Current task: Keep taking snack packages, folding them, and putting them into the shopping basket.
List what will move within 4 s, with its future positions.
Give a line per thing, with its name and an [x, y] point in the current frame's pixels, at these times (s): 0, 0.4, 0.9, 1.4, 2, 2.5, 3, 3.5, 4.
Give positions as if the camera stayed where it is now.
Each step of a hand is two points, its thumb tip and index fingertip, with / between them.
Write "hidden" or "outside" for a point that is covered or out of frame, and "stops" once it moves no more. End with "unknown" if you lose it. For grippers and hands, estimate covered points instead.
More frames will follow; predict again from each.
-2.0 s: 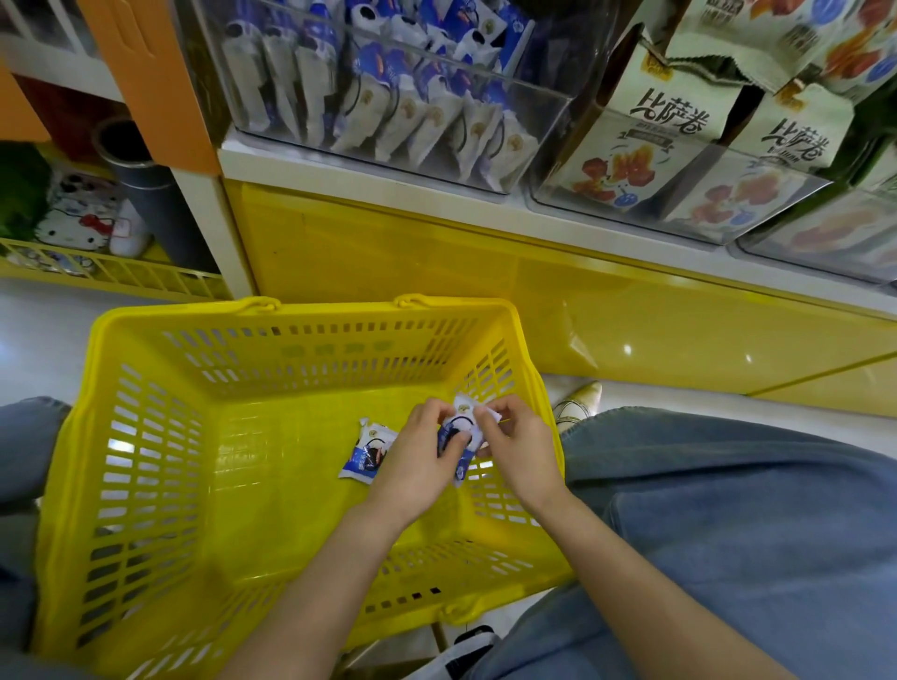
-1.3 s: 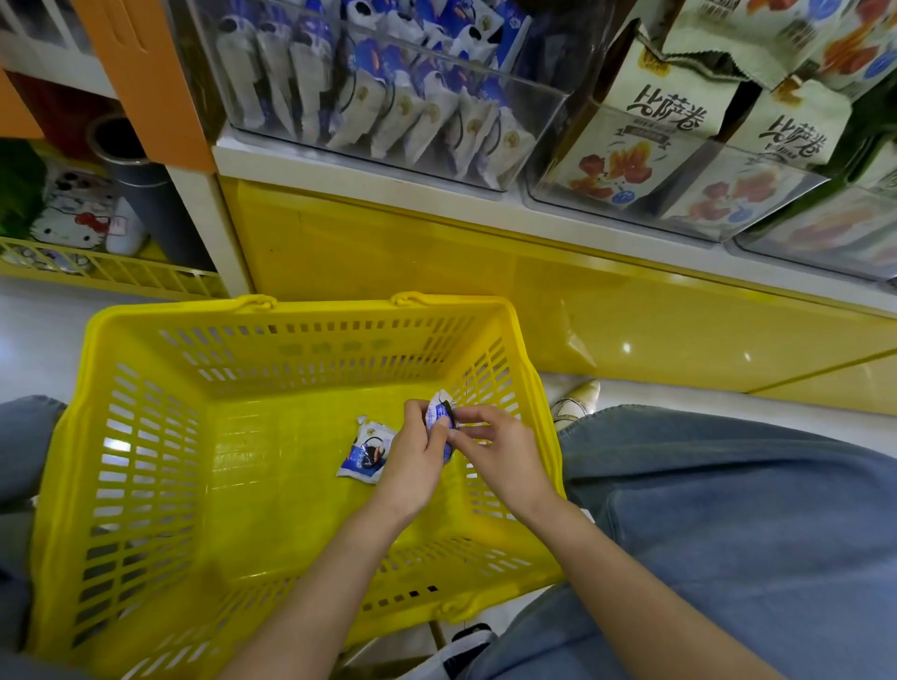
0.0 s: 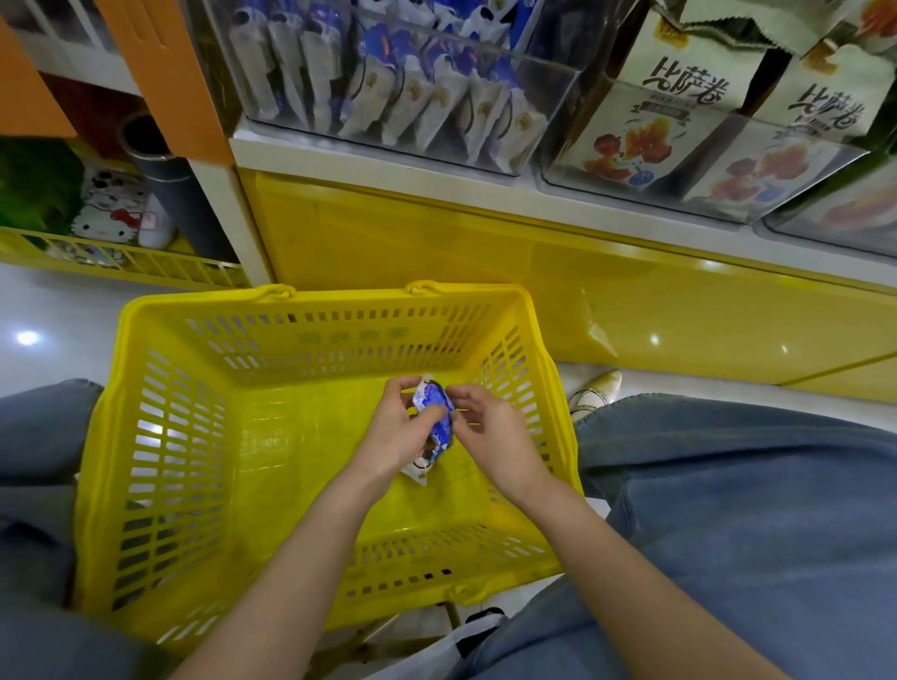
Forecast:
blue and white cookie packet: [433, 418] [430, 391] [427, 339] [456, 179] [446, 28] outside outside [506, 13] hidden
left hand: [439, 405]/[425, 380] [415, 346]/[439, 360] [422, 313]/[424, 308] [445, 211]/[438, 174] outside outside/[346, 4] outside outside/[333, 5] [302, 14]/[321, 26]
right hand: [452, 410]/[444, 385] [450, 370]/[431, 374] [432, 346]/[421, 325] [464, 190]/[455, 170] [449, 17]/outside outside outside outside outside

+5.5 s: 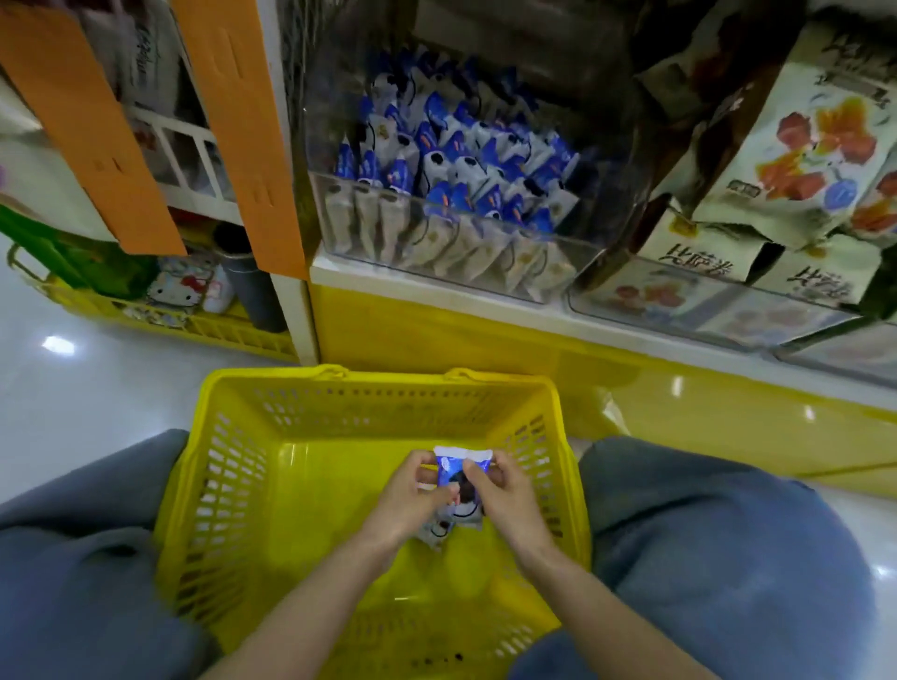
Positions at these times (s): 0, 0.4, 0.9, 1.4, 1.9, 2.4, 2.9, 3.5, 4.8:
blue and white cookie packet: [461, 482] [437, 537] [452, 509] [430, 526] [414, 558] [415, 564] [413, 538] [414, 534] [433, 471]
left hand: [457, 485]/[452, 466] [425, 501]/[431, 510] [437, 511]/[433, 514] [414, 512]/[416, 512] [402, 527]/[410, 536] [406, 520]/[400, 525] [412, 519]/[410, 513] [403, 512]/[404, 512] [423, 476]/[419, 464]
right hand: [463, 462]/[465, 468] [444, 509]/[446, 522] [471, 501]/[465, 505] [432, 520]/[438, 509] [422, 529]/[428, 532] [418, 529]/[424, 533] [417, 523]/[417, 509] [430, 510]/[424, 499] [453, 470]/[448, 471]

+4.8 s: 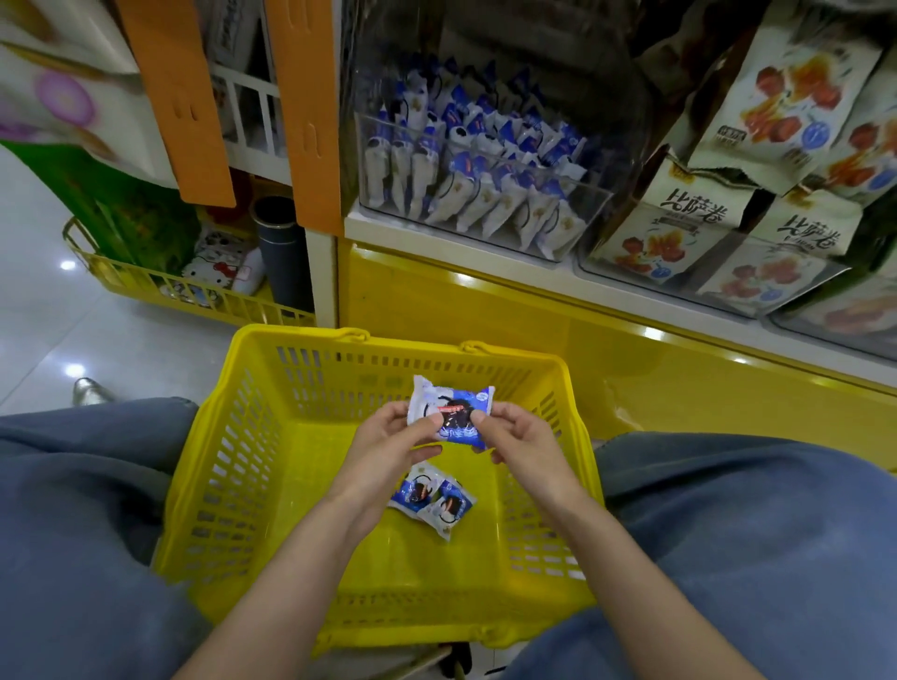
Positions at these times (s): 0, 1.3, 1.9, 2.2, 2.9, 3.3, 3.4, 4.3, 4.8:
blue and white cookie packet: [451, 414] [466, 45] [442, 83] hidden hidden hidden hidden hidden hidden
blue and white cookie packet: hidden hidden hidden hidden [475, 95] [479, 69] [488, 41] [438, 424] [449, 405]
left hand: [442, 415]/[437, 409] [436, 138]/[429, 152] [434, 137]/[433, 153] [435, 136]/[432, 152] [434, 137]/[433, 155] [441, 144]/[445, 139] [440, 142]/[447, 133] [434, 391]/[440, 401] [446, 406]/[443, 408]
right hand: [470, 413]/[465, 414] [469, 31]/[478, 40] [434, 97]/[454, 100] [417, 93]/[442, 99] [461, 110]/[475, 107] [488, 57]/[498, 46] [496, 26]/[507, 7] [443, 392]/[441, 402] [472, 379]/[469, 389]

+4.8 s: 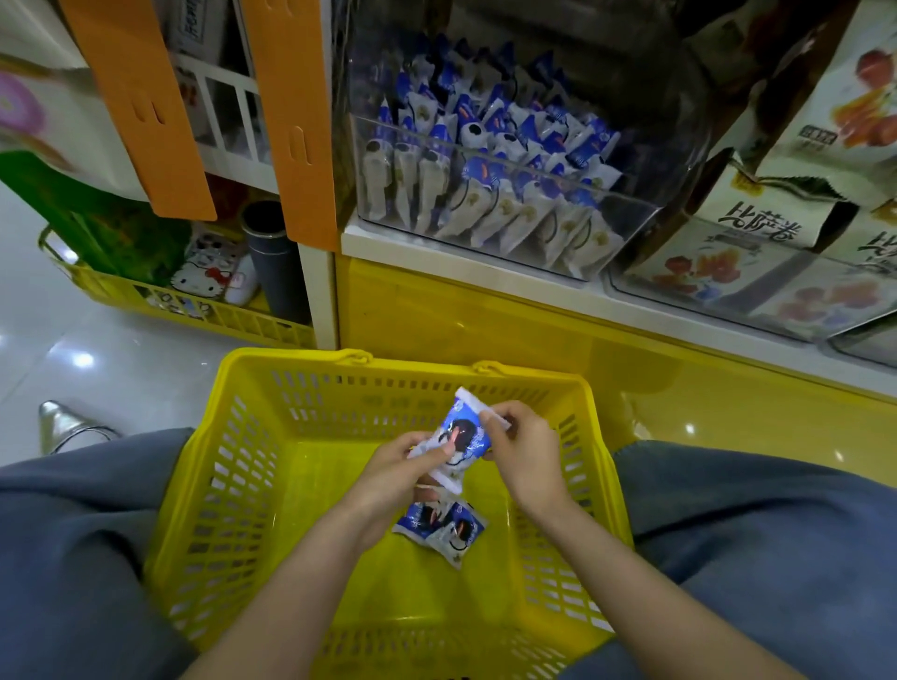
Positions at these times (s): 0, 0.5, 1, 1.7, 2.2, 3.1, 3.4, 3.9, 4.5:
blue and white cookie packet: [461, 439] [444, 458] [447, 473] [446, 429] [446, 418] [432, 429] [451, 440] [461, 424] [441, 394]
left hand: [457, 442]/[454, 441] [428, 429]/[432, 434] [441, 424]/[447, 433] [450, 413]/[453, 404] [452, 396]/[439, 384] [447, 416]/[420, 395] [465, 421]/[456, 408] [443, 390]/[454, 402] [427, 369]/[436, 378]
right hand: [486, 408]/[483, 419] [437, 447]/[446, 418] [443, 433]/[447, 431] [446, 428]/[448, 403] [451, 416]/[443, 390] [457, 425]/[437, 401] [472, 418]/[453, 405] [469, 402]/[461, 399] [449, 416]/[448, 385]

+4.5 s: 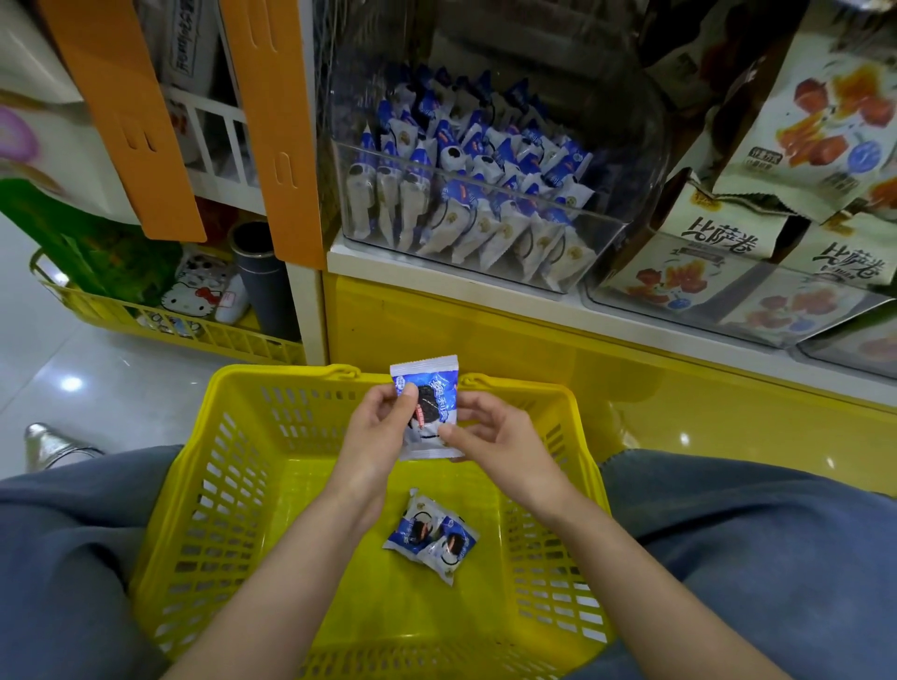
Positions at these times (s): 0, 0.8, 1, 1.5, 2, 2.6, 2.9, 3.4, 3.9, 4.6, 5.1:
blue and white cookie packet: [426, 407] [407, 208] [357, 192] [353, 186] [391, 254] [409, 288] [418, 282] [462, 163] [476, 88] [461, 115] hidden
blue and white cookie packet: hidden hidden hidden [507, 109] [494, 59] [446, 324] [446, 334] [405, 279] [400, 280] [406, 290] [443, 344]
left hand: [412, 382]/[422, 391] [398, 206]/[399, 191] [347, 190]/[349, 172] [341, 178]/[346, 168] [386, 264]/[389, 234] [406, 292]/[425, 286] [432, 295]/[430, 274] [385, 247]/[399, 243] [390, 254]/[389, 246] [399, 263]/[393, 250] [431, 310]/[440, 307]
right hand: [434, 428]/[433, 398] [495, 161]/[485, 142] [497, 85]/[492, 74] [492, 131]/[496, 133] [534, 54]/[531, 40] [463, 273]/[450, 273] [423, 316]/[420, 271] [470, 162]/[463, 163] [481, 79]/[490, 51] [448, 109]/[457, 108] [464, 242]/[459, 214]

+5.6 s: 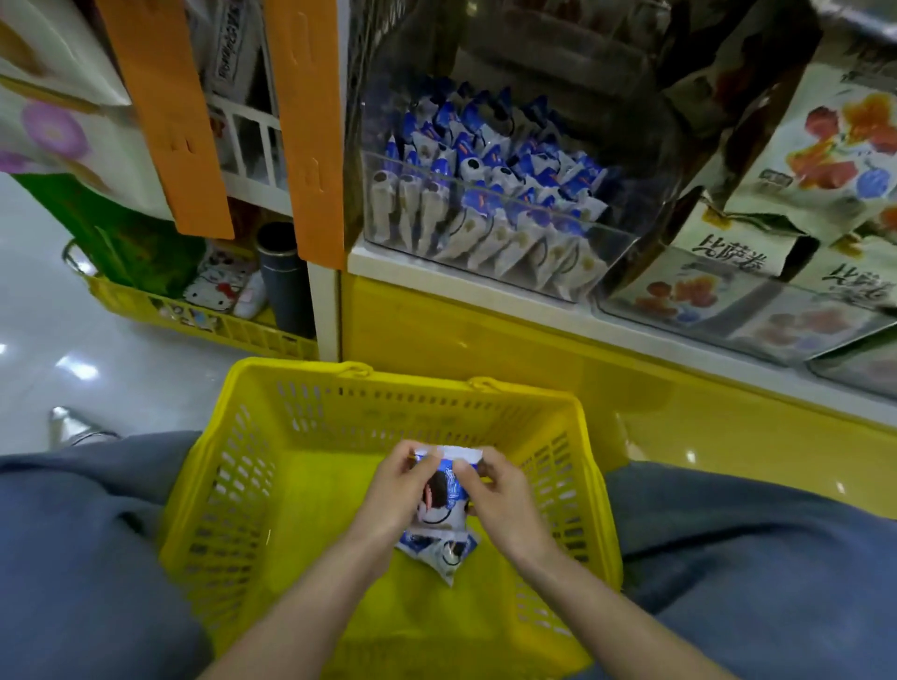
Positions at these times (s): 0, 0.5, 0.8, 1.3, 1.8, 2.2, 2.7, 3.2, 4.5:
blue and white cookie packet: [444, 487] [436, 503] [447, 450] [441, 483] [452, 450] [444, 434] [461, 441] [462, 449] [452, 458]
left hand: [441, 450]/[443, 462] [436, 457]/[437, 472] [424, 455]/[424, 455] [431, 450]/[435, 464] [427, 435]/[415, 437] [431, 425]/[438, 423] [445, 449]/[446, 420] [448, 449]/[451, 433] [434, 458]/[449, 443]
right hand: [453, 459]/[453, 473] [447, 465]/[448, 470] [469, 458]/[474, 454] [445, 456]/[448, 457] [460, 436]/[461, 440] [444, 465]/[446, 459] [468, 438]/[462, 443] [455, 447]/[470, 455] [441, 458]/[459, 431]

